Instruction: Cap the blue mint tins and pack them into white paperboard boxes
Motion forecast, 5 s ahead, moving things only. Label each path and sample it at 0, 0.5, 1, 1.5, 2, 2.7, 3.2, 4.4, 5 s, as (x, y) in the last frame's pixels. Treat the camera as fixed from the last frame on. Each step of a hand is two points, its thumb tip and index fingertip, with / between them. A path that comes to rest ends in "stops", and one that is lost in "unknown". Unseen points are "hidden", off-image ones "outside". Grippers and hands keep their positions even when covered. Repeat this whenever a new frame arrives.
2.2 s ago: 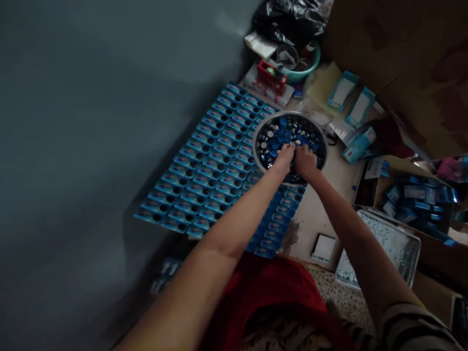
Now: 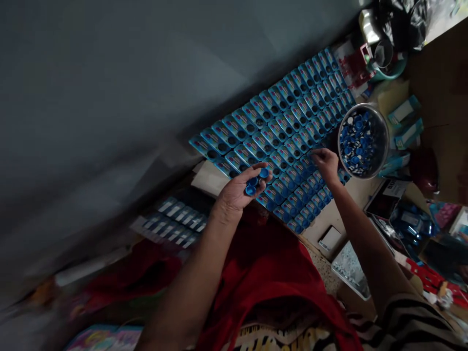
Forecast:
handful of blue caps: (256, 182) (271, 171) (280, 178) (270, 174) (272, 182) (260, 184) (265, 197) (241, 197) (240, 184)
left hand: (261, 171)/(263, 165) (278, 160)/(274, 157) (289, 166)/(283, 164) (277, 163)/(273, 163) (282, 166)/(275, 169) (260, 170)/(273, 167) (271, 182)/(270, 182) (239, 175)/(246, 178) (230, 176)/(235, 167)
right hand: (311, 156)/(310, 154) (298, 153)/(298, 147) (289, 167)/(286, 167) (292, 158)/(293, 153) (280, 171)/(278, 170) (286, 162)/(285, 155) (281, 173)/(280, 173) (274, 176)/(274, 176) (263, 177)/(263, 177)

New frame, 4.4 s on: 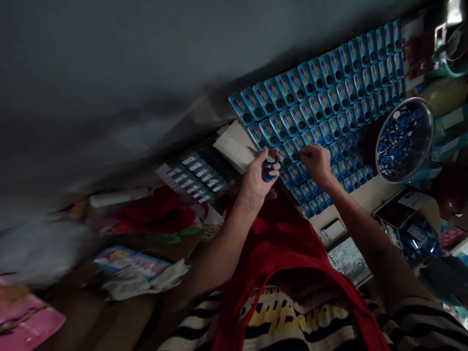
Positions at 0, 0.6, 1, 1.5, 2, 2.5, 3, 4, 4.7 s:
handful of blue caps: (269, 169) (271, 156) (268, 166) (259, 161) (262, 173) (249, 169) (252, 169) (298, 151) (288, 143)
left hand: (272, 146)/(278, 151) (264, 145)/(270, 137) (265, 153)/(268, 151) (254, 151)/(260, 144) (268, 162)/(269, 158) (245, 162)/(252, 157) (252, 162)/(256, 158) (301, 144)/(297, 145) (301, 129)/(294, 130)
right hand: (301, 156)/(300, 156) (291, 155)/(292, 155) (282, 171)/(281, 166) (291, 158)/(293, 154) (273, 168)/(266, 162) (282, 162)/(281, 163) (282, 164)/(284, 152) (327, 134)/(323, 131) (315, 122)/(307, 115)

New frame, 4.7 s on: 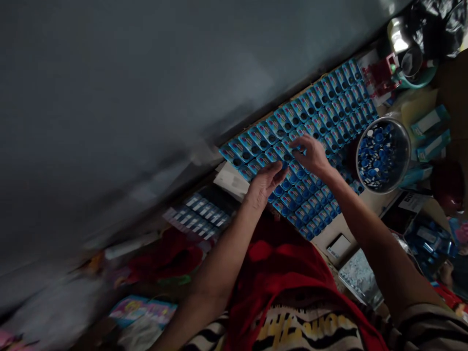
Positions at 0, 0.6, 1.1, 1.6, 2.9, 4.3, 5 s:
handful of blue caps: (274, 178) (266, 173) (270, 170) hidden hidden hidden hidden
handful of blue caps: hidden hidden hidden hidden hidden (250, 198) (263, 187)
left hand: (285, 163)/(278, 164) (264, 154)/(273, 162) (259, 152)/(278, 158) (243, 153)/(246, 158) unknown
right hand: (295, 154)/(288, 150) (297, 151)/(296, 149) (281, 160)/(277, 157) (290, 154)/(288, 153) (373, 148)/(370, 148) (294, 165)/(291, 164) (275, 160)/(270, 157)

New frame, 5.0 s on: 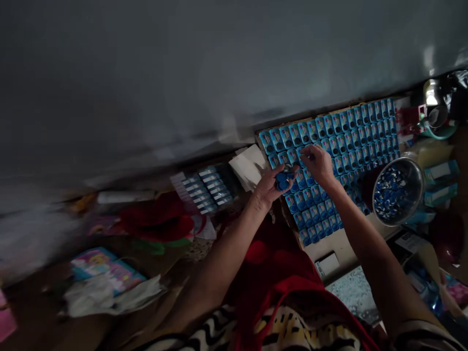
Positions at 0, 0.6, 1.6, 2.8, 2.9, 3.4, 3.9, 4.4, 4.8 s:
handful of blue caps: (284, 180) (291, 194) hidden (267, 190) (267, 189) (253, 181) (276, 166) (294, 148) (297, 146)
left hand: (284, 167)/(287, 168) (296, 179)/(296, 179) unknown
right hand: (303, 160)/(299, 157) (300, 173)/(297, 173) (287, 181)/(282, 181) (277, 185)/(273, 186) (280, 182)/(274, 182) (280, 164)/(279, 161) (285, 170)/(278, 168) (333, 145)/(330, 143) (321, 132)/(321, 133)

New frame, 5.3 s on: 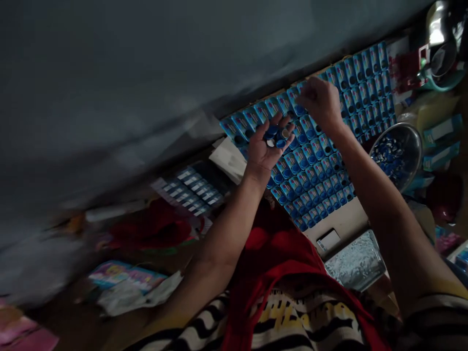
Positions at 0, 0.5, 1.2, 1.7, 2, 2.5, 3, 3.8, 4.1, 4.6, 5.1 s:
handful of blue caps: (275, 137) (275, 145) (271, 142) (266, 142) (269, 153) (279, 147) (235, 153) (232, 177) (232, 166) (240, 147) (248, 161)
left hand: (266, 121)/(277, 114) (269, 131)/(278, 123) (266, 127)/(271, 122) (264, 129)/(267, 123) (267, 138)/(267, 137) (277, 139)/(275, 137) (230, 145)/(236, 135) (224, 166)/(233, 159) (223, 154)/(230, 144) (232, 135)/(240, 129) (250, 151)/(251, 143)
right hand: (295, 106)/(296, 106) (285, 145)/(280, 138) (299, 115)/(295, 113) (285, 103)/(289, 105) (277, 150)/(263, 146) (286, 134)/(278, 133) (280, 118)/(278, 108) (286, 190)/(285, 189) (285, 152)/(283, 154) (271, 116)/(271, 113) (261, 161)/(250, 161)

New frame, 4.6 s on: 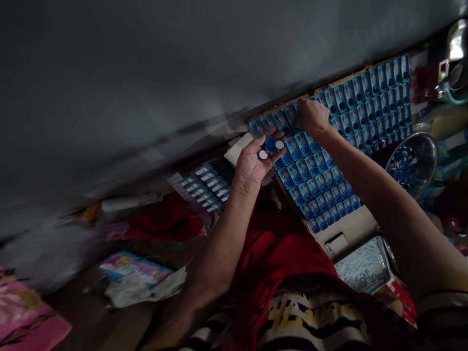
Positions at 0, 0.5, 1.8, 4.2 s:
handful of blue caps: (271, 147) (275, 161) (272, 162) hidden
left hand: (266, 135)/(273, 131) (277, 151)/(280, 144) (275, 150)/(275, 148) (249, 120)/(251, 126)
right hand: (297, 119)/(298, 116) (288, 161)/(276, 161) (282, 138)/(282, 143) (272, 136)/(276, 134)

